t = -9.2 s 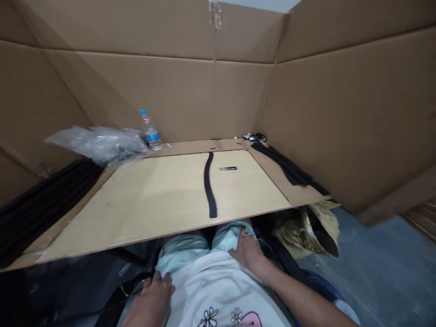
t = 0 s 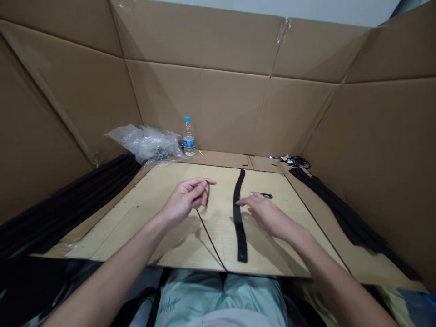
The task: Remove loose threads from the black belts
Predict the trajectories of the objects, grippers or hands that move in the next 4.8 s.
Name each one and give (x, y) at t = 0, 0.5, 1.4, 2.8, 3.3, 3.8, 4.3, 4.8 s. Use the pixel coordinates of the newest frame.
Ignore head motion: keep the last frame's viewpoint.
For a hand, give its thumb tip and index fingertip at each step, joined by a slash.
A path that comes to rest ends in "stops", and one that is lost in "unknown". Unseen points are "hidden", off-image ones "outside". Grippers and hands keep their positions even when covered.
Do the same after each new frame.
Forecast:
black belt: (237, 214) (235, 216) (272, 187) (249, 199) (246, 203) (252, 203) stops
thin black cord: (213, 246) (213, 242) (213, 238) (235, 248) (234, 247) (238, 246) stops
right hand: (247, 207)/(236, 206) (231, 207)/(228, 209) (242, 187)/(240, 180) (232, 200)/(230, 195) (233, 204)/(230, 197) (235, 204)/(235, 196) stops

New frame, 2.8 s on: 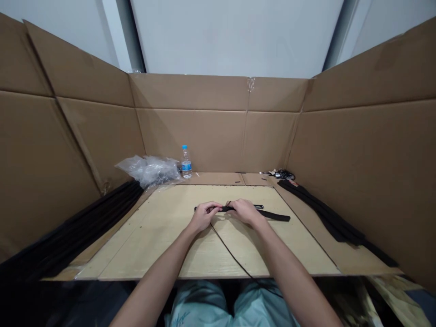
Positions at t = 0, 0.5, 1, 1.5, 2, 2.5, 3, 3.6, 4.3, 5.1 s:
right hand: (228, 212)/(225, 208) (228, 216)/(226, 210) (230, 216)/(230, 210) (231, 218)/(232, 211) (231, 217)/(231, 211) (228, 213)/(228, 208) (230, 210)/(229, 208) (227, 211)/(232, 209) (227, 211)/(232, 208) (231, 208)/(236, 207)

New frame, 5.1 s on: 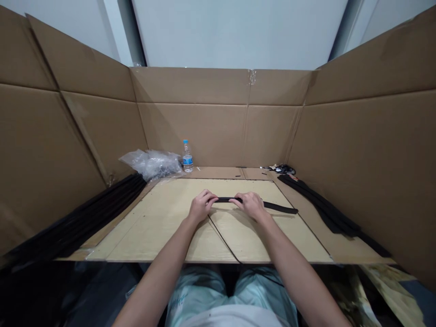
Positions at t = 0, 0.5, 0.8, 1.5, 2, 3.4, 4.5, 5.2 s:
black belt: (247, 202) (252, 205) (252, 232) (246, 252) (240, 252) (263, 263) (258, 292) (251, 308)
thin black cord: (226, 244) (223, 251) (222, 258) (241, 284) hidden (248, 298) outside (230, 299)
left hand: (216, 198)/(217, 200) (207, 193)/(206, 197) (210, 224)/(208, 225) (222, 254)/(225, 266) (216, 268)/(226, 269) (227, 254)/(228, 264) (229, 288)/(233, 288) (229, 290)/(229, 296)
right hand: (230, 200)/(235, 199) (235, 205)/(241, 206) (241, 233)/(244, 232) (241, 256)/(242, 254) (232, 254)/(239, 258) (248, 273)/(230, 260) (253, 302)/(239, 292) outside/(244, 304)

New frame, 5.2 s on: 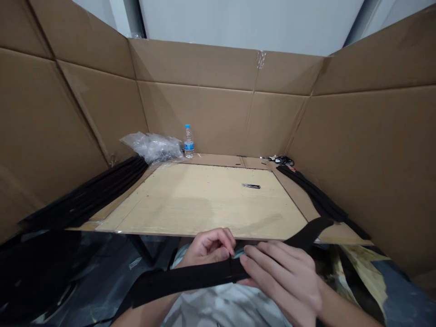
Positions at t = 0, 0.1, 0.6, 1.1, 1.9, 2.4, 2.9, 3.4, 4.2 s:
black belt: (249, 266) (249, 266) (250, 266) (250, 225) (265, 239) (264, 238) (268, 238) (247, 269) (245, 300)
thin black cord: (231, 260) (231, 260) (232, 260) (243, 263) (250, 262) (244, 266) (215, 263) (228, 303) (245, 276)
left hand: (231, 252)/(229, 259) (231, 252)/(229, 259) (232, 251)/(227, 260) (231, 239)/(235, 246) (226, 229)/(229, 233) (227, 230)/(229, 236) (202, 213)/(200, 217) (235, 266)/(235, 266) (237, 292)/(234, 296)
right hand: (245, 280)/(243, 264) (245, 280)/(243, 263) (245, 276)/(246, 261) (239, 227)/(241, 225) (234, 238)/(243, 238) (242, 243)/(230, 236) (255, 241)/(248, 234) (252, 272)/(242, 270) (259, 304)/(250, 291)

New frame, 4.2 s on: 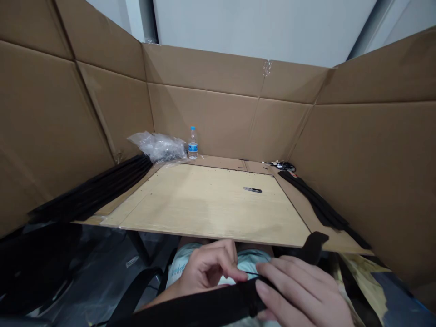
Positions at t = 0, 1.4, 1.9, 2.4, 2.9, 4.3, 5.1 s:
black belt: (249, 296) (251, 233) (247, 236) (245, 239) (243, 239) (239, 237) (239, 236)
thin black cord: (249, 273) (241, 221) (234, 229) (231, 231) (229, 232) hidden hidden
left hand: (242, 287)/(238, 292) (248, 225)/(241, 220) (240, 231)/(236, 227) (237, 231)/(234, 230) (234, 232)/(232, 232) (239, 232)/(233, 236) (234, 231)/(225, 238)
right hand: (262, 300)/(254, 287) (245, 229)/(254, 220) (241, 233)/(251, 227) (236, 235)/(249, 230) (236, 234)/(247, 229) (241, 233)/(243, 236) (244, 238)/(237, 230)

